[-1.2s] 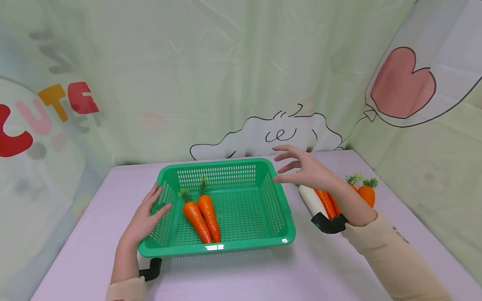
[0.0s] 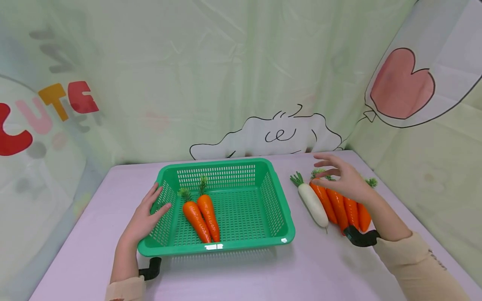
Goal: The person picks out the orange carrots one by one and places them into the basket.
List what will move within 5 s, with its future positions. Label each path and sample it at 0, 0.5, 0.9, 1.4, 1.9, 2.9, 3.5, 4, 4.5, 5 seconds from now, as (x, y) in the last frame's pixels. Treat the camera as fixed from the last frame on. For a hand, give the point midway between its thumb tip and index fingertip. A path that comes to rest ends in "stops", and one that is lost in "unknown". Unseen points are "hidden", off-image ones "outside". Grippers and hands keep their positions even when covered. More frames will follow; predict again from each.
orange carrot: (322, 198) (322, 198) (322, 198) (322, 198) (322, 198) (319, 198) (318, 200) (322, 195) (323, 189) (318, 188)
right hand: (324, 167) (329, 171) (329, 175) (329, 184) (329, 188) (324, 191) (325, 190) (329, 185) (330, 178) (325, 175)

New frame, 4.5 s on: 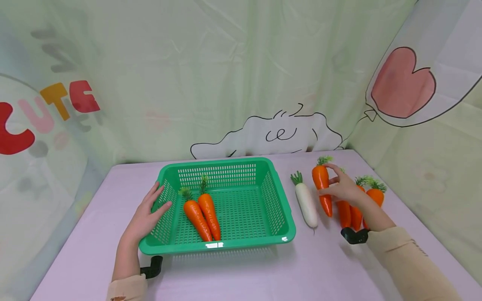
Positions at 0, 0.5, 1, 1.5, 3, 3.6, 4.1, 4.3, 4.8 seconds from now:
orange carrot: (323, 187) (318, 186) (310, 183) (298, 181) (268, 181) (255, 179) (242, 177) (238, 178) (229, 182)
right hand: (330, 177) (326, 174) (318, 171) (306, 169) (273, 170) (260, 168) (248, 167) (243, 169) (235, 174)

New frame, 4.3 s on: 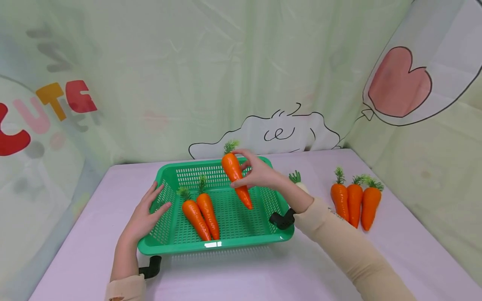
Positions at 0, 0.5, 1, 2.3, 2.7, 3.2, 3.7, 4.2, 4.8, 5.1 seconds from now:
orange carrot: (236, 177) (227, 182) (221, 189) (219, 206) (218, 210) stops
right hand: (242, 168) (233, 173) (226, 182) (225, 199) (226, 196) (228, 189) (234, 177) (243, 170) (264, 163) (275, 162)

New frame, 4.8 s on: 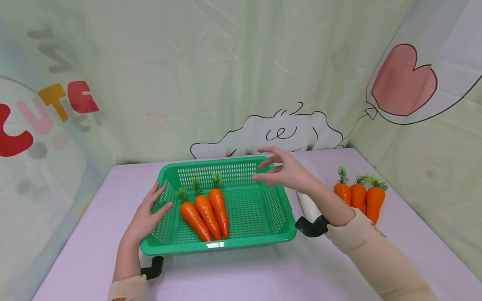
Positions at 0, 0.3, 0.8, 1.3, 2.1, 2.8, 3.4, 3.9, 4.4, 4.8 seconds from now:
orange carrot: (343, 196) (343, 196) (343, 196) (343, 196) (343, 196) (343, 196) (344, 206) (330, 204) stops
right hand: (266, 163) (277, 162) (300, 161) (318, 161) (344, 172) (352, 182) (350, 189) (339, 192) (333, 196) (333, 195)

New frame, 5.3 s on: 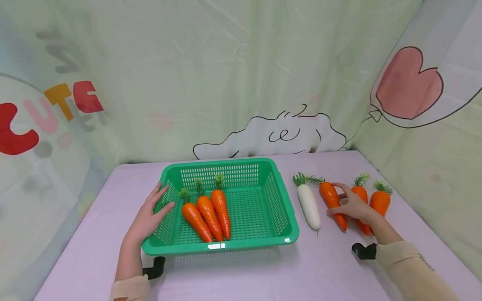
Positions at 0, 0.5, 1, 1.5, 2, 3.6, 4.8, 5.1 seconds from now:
orange carrot: (333, 204) (337, 200) (342, 195) (335, 189) (320, 186) (277, 176) (241, 181) (238, 189)
right hand: (340, 197) (344, 193) (349, 187) (343, 179) (329, 176) (285, 166) (249, 173) (244, 182)

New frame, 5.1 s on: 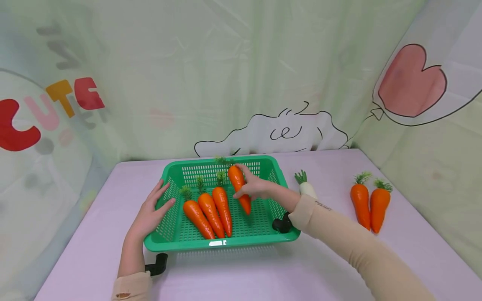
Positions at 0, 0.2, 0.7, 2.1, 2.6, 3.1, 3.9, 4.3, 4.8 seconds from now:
orange carrot: (240, 186) (239, 191) (238, 197) (234, 208) stops
right hand: (246, 179) (244, 184) (244, 192) (240, 185) (245, 171) (257, 167) (278, 165) (291, 165) (308, 164)

